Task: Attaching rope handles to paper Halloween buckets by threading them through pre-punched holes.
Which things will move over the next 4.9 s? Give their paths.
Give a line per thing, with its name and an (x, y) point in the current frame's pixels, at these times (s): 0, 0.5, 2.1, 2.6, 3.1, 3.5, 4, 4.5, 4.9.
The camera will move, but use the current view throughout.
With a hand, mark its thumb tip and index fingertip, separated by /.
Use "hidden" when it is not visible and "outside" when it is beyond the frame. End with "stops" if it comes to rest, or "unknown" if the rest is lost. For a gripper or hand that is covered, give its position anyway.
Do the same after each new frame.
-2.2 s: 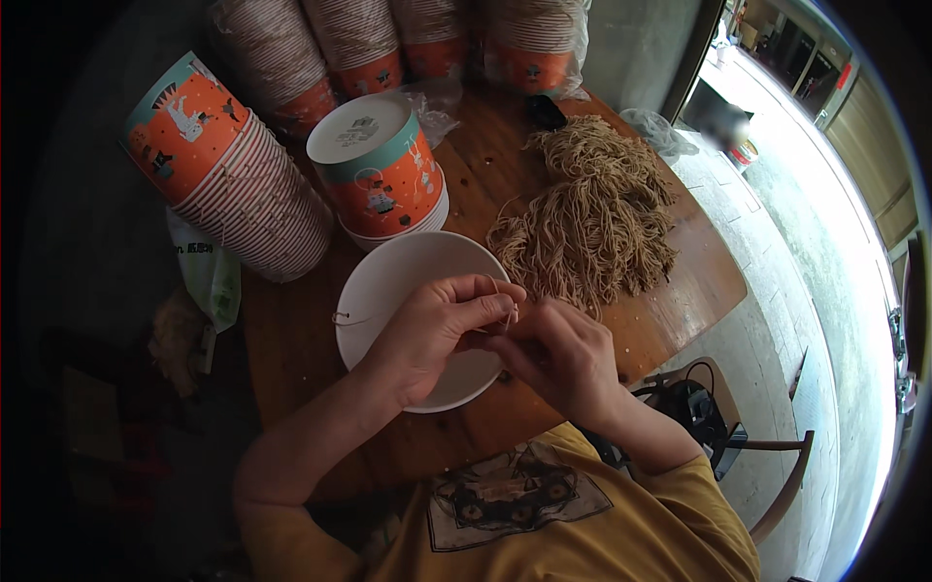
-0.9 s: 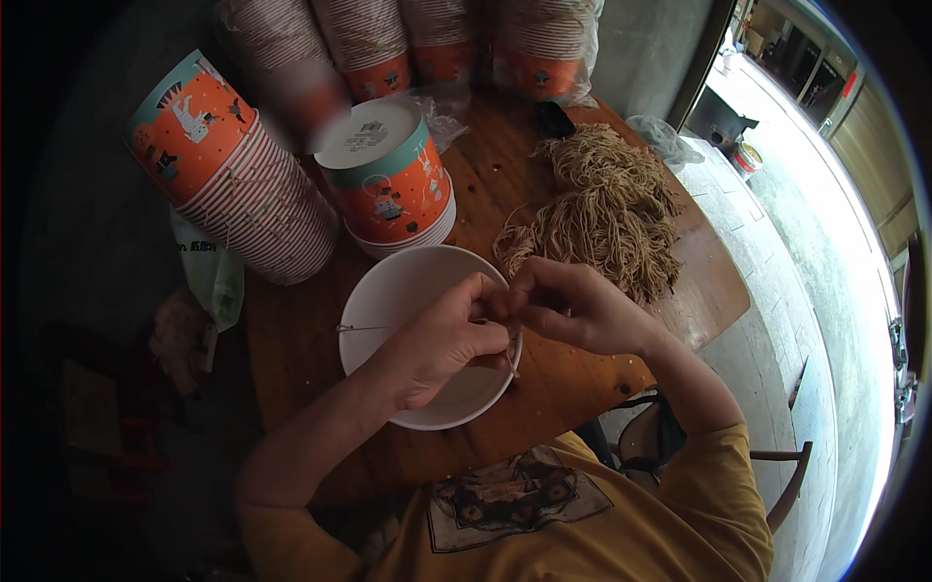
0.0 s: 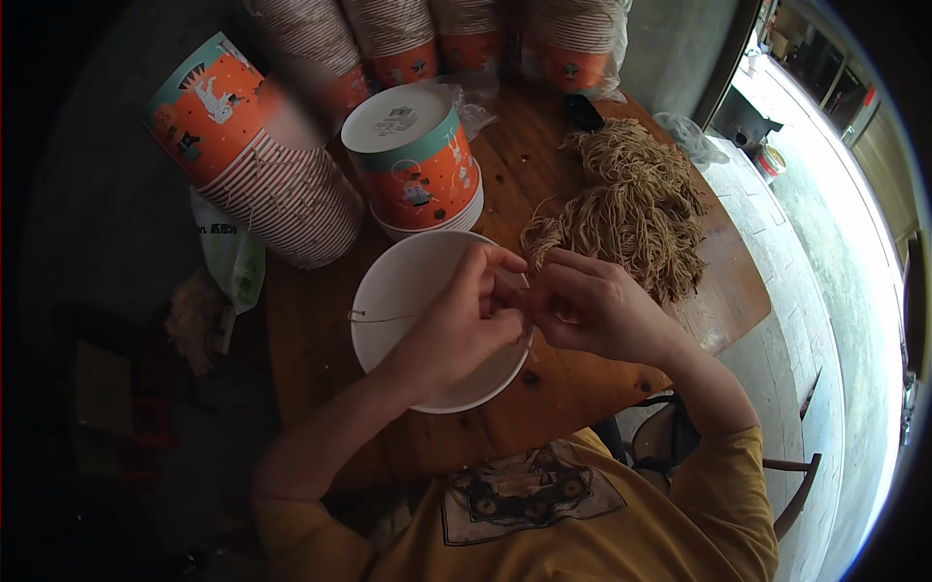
left hand: (517, 313)/(519, 270) (525, 328)/(523, 319) (524, 319)/(517, 311) (512, 306)/(524, 297) (518, 326)/(504, 303) (527, 334)/(514, 314) (503, 320)/(508, 295) (504, 324)/(501, 313) (507, 327)/(498, 316)
right hand: (543, 320)/(544, 307) (534, 323)/(535, 315) (537, 318)/(543, 312) (539, 318)/(546, 307) (531, 312)/(533, 315) (532, 299)/(530, 317) (529, 320)/(536, 313) (530, 327)/(540, 315) (529, 328)/(537, 317)

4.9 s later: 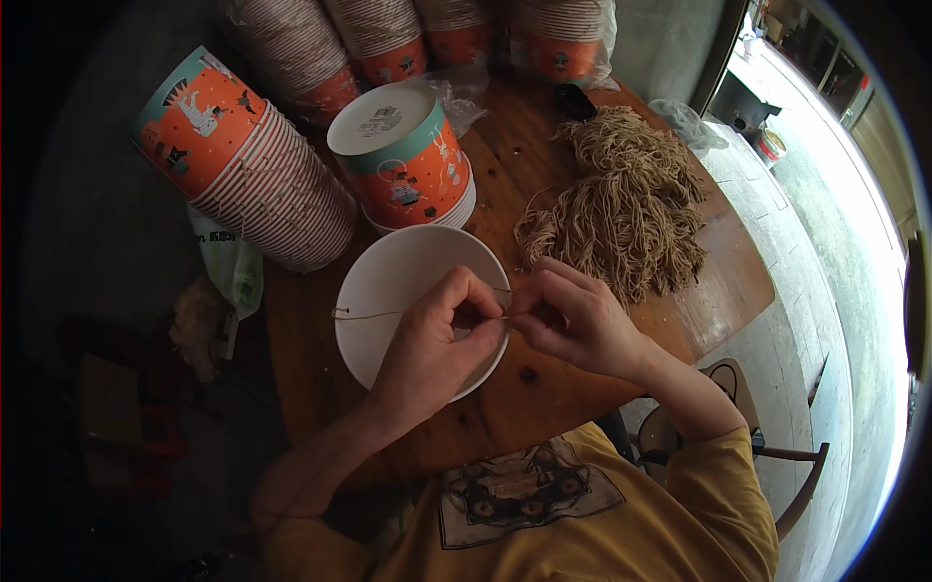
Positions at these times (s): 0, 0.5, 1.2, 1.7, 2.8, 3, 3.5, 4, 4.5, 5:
left hand: (499, 325)/(488, 314) (503, 310)/(493, 293) (506, 314)/(502, 298) (510, 320)/(509, 296) (489, 309)/(494, 297) (502, 313)/(498, 299) (493, 306)/(496, 295) (506, 304)/(504, 295) (510, 300)/(505, 295) (502, 292)/(498, 296)
right hand: (521, 325)/(529, 313) (520, 308)/(525, 301) (527, 302)/(523, 312) (522, 314)/(523, 303) (527, 313)/(526, 306) (526, 313)/(528, 307) (526, 318)/(527, 315) (532, 319)/(530, 317) (527, 327)/(528, 323) (529, 334)/(531, 321)

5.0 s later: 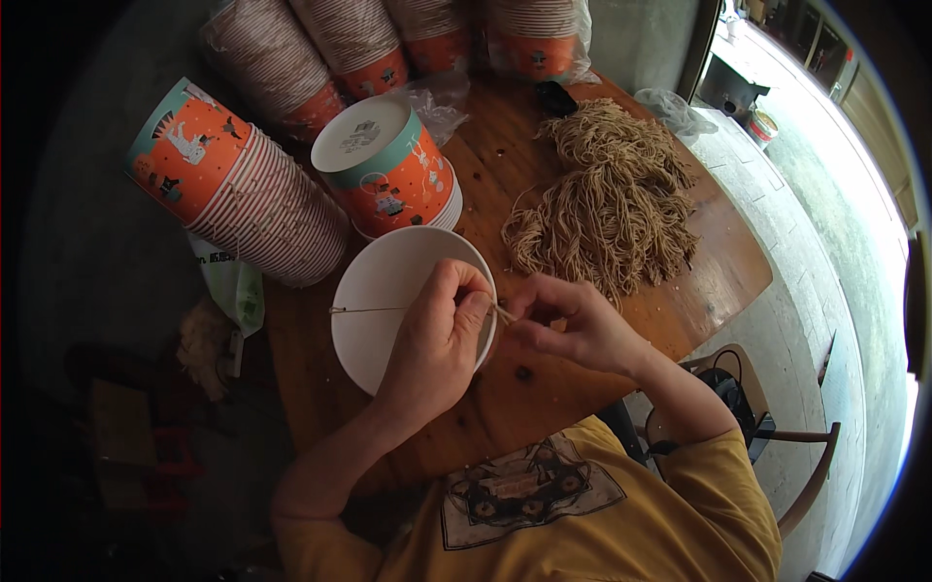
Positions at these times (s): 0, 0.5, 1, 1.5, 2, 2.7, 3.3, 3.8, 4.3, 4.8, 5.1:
orange Halloween paper bucket: (412, 313) (409, 310) (411, 313) (414, 306) (399, 291) (388, 324) (382, 316) (379, 364) (136, 101) (194, 143) (189, 145)
tan rope handle: (495, 307) (481, 302) (484, 309) (480, 304) (414, 275) (407, 293) (352, 312) (402, 148) hidden hidden hidden
left hand: (485, 293)/(482, 297) (464, 293)/(461, 297) (474, 298)/(475, 301) (497, 341)/(473, 320) (461, 354)/(448, 325) (462, 364)/(461, 336) (462, 359)/(452, 322) (289, 295)/(288, 252) (75, 143)/(99, 110) (172, 204)/(189, 187) (255, 271)/(268, 261)
right hand: (517, 333)/(518, 320) (528, 323)/(534, 312) (517, 320)/(513, 310) (538, 314)/(532, 299) (492, 314)/(471, 317) (482, 343)/(460, 356) (410, 347)/(392, 358) (433, 137)/(406, 131) (183, 48)/(216, 45) (276, 143)/(286, 115) (351, 177)/(337, 122)

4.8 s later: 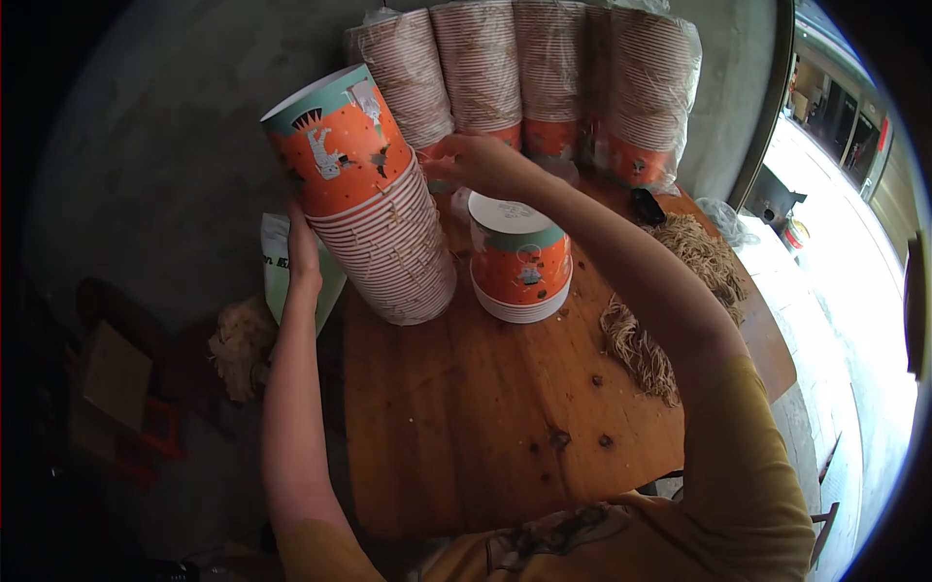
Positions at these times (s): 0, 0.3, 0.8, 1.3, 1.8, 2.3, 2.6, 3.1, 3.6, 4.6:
orange Halloween paper bucket: (520, 250) (515, 253) (536, 197) (587, 224) (552, 358) (551, 362) (546, 363) (544, 360) (563, 327) (563, 325)
tan rope handle: hidden hidden hidden hidden hidden hidden (649, 341) (582, 343) (612, 342) (683, 442)
left hand: (284, 196)/(299, 187) (356, 298)/(367, 291) (443, 243)/(456, 238) (465, 212)/(474, 191) (483, 371)/(488, 361) (514, 377)/(513, 365) (511, 382)/(518, 348) (547, 350)/(549, 298) (601, 337)/(604, 318) (639, 472)/(651, 438)
right hand: (425, 182)/(430, 158) (490, 240)/(478, 183) (514, 174)/(501, 121) (694, 248)/(692, 232) (686, 362)/(680, 354) (687, 341)/(690, 332) (660, 345)/(655, 332) (606, 326)/(585, 319) (641, 339)/(616, 328) (699, 428)/(692, 426)

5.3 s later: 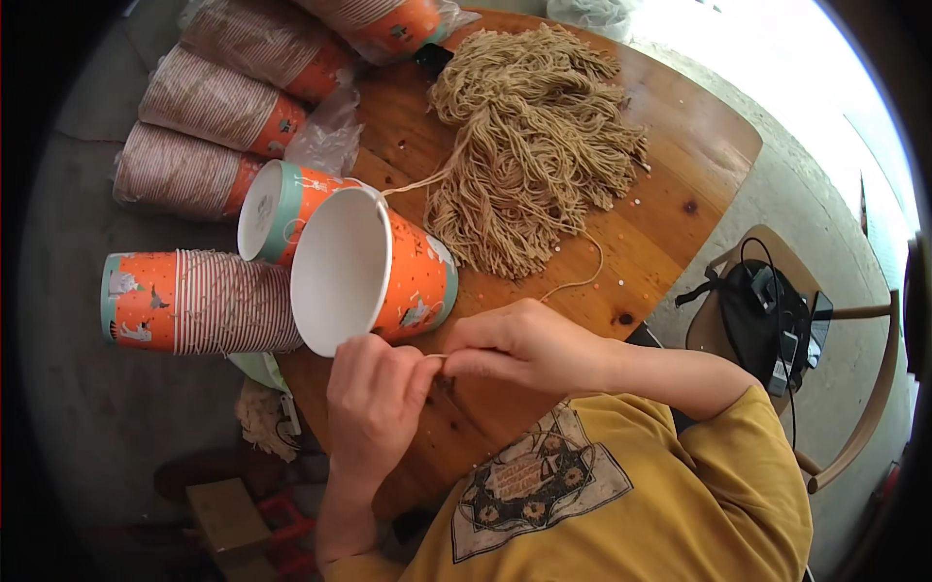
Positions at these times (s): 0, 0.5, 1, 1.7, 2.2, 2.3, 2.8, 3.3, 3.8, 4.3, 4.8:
orange Halloween paper bucket: (371, 272) (364, 313) (379, 363) (355, 377) (359, 374) (357, 375) (352, 342) stops
tan rope handle: (546, 298) (449, 254) (439, 297) (422, 321) (424, 332) (421, 334) (366, 350) (381, 367) (366, 366) (365, 377) (361, 359)
left hand: (430, 365)/(407, 365) (335, 359)/(330, 343) (287, 349)/(319, 317) (334, 424)/(330, 390) (299, 410)/(311, 370) (300, 412)/(312, 368) (320, 408)/(328, 366) (329, 396)/(335, 354) (330, 392)/(335, 359) (329, 393)/(333, 349) (333, 396)/(334, 345)
right hand: (452, 375)/(451, 355) (423, 255)/(421, 265) (395, 301)/(386, 293) (391, 346)/(395, 340) (382, 357)/(383, 349) (379, 362)/(383, 351) (378, 370)/(377, 361) (388, 393)/(386, 383) (385, 389)/(380, 383) (381, 395)/(384, 387) (375, 371)/(385, 365)

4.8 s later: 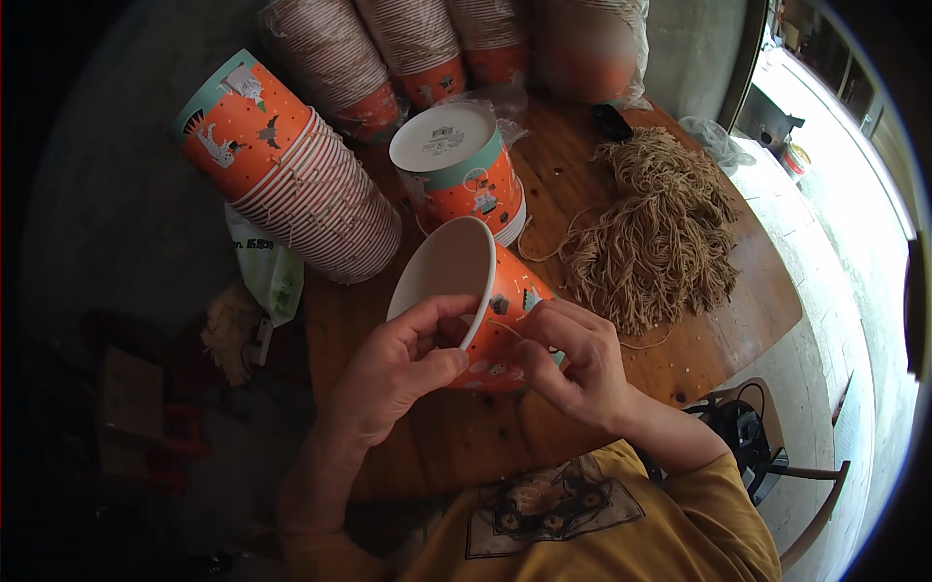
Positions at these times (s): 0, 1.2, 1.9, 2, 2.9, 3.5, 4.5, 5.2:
orange Halloween paper bucket: (470, 307) (458, 325) (456, 331) (456, 330) (473, 329) stops
tan rope handle: (513, 333) (546, 360) (531, 366) (524, 361) (550, 333) (558, 308) (547, 342) (551, 347)
left hand: (466, 354)/(481, 306) (519, 359)/(519, 351) (512, 356)/(517, 349) (504, 348)/(508, 340) (547, 339)/(555, 340) (545, 326)/(553, 325) (544, 358)/(546, 327) (548, 360)/(551, 337)
right hand: (523, 350)/(535, 349) (536, 364)/(533, 360) (537, 373)/(526, 362) (544, 376)/(535, 363) (526, 312)/(540, 304) (543, 363)/(569, 349) (566, 355)/(572, 339) (562, 351)/(570, 339)

